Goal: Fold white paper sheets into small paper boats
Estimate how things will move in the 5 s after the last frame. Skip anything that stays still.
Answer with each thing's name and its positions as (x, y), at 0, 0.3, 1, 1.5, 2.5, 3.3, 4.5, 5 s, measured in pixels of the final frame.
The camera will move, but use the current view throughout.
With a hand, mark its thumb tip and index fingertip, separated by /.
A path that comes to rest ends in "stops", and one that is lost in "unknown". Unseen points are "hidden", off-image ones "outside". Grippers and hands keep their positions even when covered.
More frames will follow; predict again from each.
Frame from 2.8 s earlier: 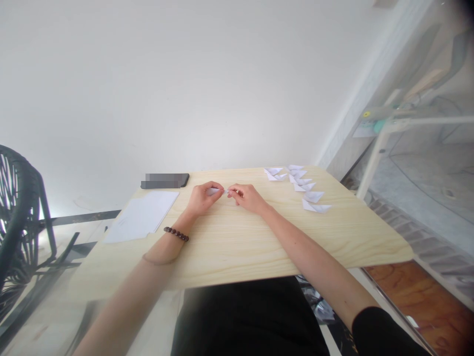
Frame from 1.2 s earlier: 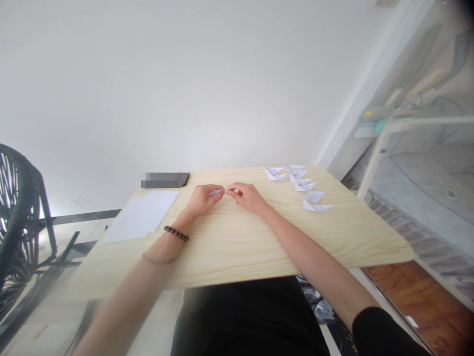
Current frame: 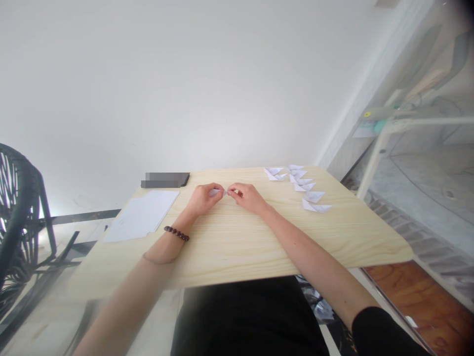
folded white paper: (219, 192) (221, 192) (224, 187) (227, 186) (229, 189) (230, 186) stops
left hand: (222, 192)/(224, 193) (224, 193)/(224, 193) (222, 193)/(221, 188) (220, 192)/(219, 187) (220, 189)/(224, 189) (218, 186)/(219, 184) (221, 187)/(220, 184) (222, 189)/(222, 186)
right hand: (231, 193)/(228, 195) (230, 193)/(229, 196) (235, 190)/(232, 189) stops

